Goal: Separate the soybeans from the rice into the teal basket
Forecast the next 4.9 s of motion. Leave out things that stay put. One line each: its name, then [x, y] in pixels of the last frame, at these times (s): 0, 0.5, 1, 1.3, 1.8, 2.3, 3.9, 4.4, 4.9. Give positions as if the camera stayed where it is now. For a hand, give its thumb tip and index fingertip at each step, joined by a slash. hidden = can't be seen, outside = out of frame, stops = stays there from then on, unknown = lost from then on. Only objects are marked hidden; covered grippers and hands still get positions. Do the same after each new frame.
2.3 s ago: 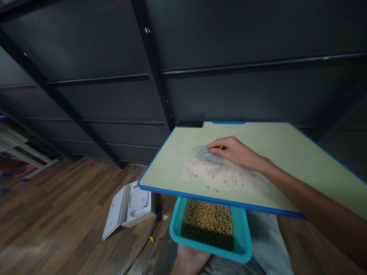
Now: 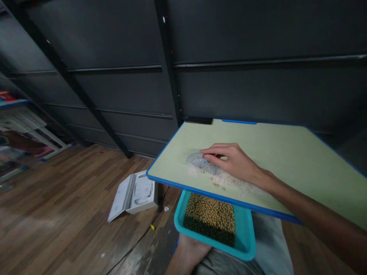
clear plastic protractor: [201, 163] [206, 164] [208, 169] [209, 176] [209, 180] [208, 182] [217, 164] [220, 156] [213, 166]
small cluster of loose soybeans: [218, 186] [218, 186] [218, 186] [216, 186] [213, 189] [212, 192] hidden hidden hidden
left hand: [199, 211]/[206, 199] [196, 212]/[202, 200] [196, 209]/[203, 198] [196, 208]/[205, 199] [196, 208]/[205, 200] [197, 211]/[202, 198] [195, 208]/[204, 198] [193, 215]/[197, 201] [194, 202]/[204, 193]
right hand: [208, 157]/[200, 155] [215, 158]/[207, 158] [216, 162]/[208, 163] [213, 168]/[205, 168] [213, 172]/[204, 171] [211, 174]/[203, 173] [221, 159]/[211, 158] [224, 151]/[215, 150] [217, 160]/[209, 158]

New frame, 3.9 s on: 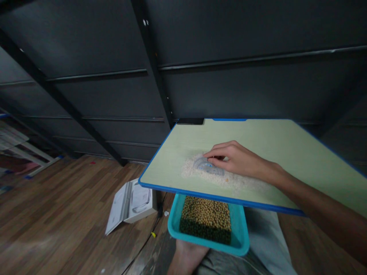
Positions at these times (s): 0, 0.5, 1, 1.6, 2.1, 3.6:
clear plastic protractor: [208, 166] [211, 157] [204, 168] [199, 168] [196, 170] [201, 181]
left hand: [191, 211]/[200, 200] [190, 219]/[194, 204] [189, 206]/[200, 195] [194, 214]/[201, 201] [196, 217]/[201, 204] [195, 211]/[203, 199]
right hand: [212, 160]/[202, 160] [215, 151]/[205, 151] [208, 161]/[200, 160] [205, 161]/[196, 159] [202, 162]/[194, 161] [203, 174]/[193, 174]

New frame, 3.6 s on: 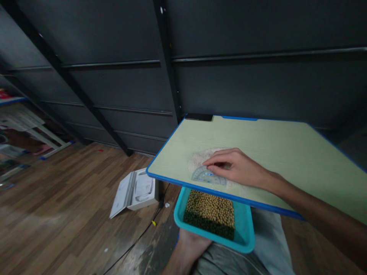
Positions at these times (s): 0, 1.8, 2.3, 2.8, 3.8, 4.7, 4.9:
clear plastic protractor: [209, 176] [221, 176] [221, 180] [221, 169] [256, 154] [240, 158] [234, 157]
right hand: [211, 168]/[201, 167] [224, 169]/[216, 167] [225, 173]/[217, 172] [223, 163]/[214, 163] [261, 147]/[254, 144] [243, 152]/[237, 150] [238, 150]/[231, 149]

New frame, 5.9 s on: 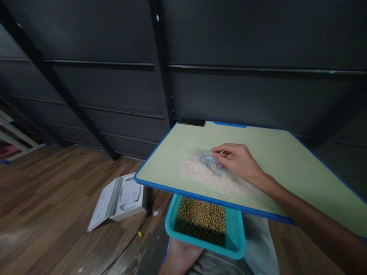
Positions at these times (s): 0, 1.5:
clear plastic protractor: [211, 162] [199, 170]
left hand: [187, 218]/[192, 205] [185, 210]/[195, 199]
right hand: [216, 155]/[211, 153] [205, 164]/[197, 163]

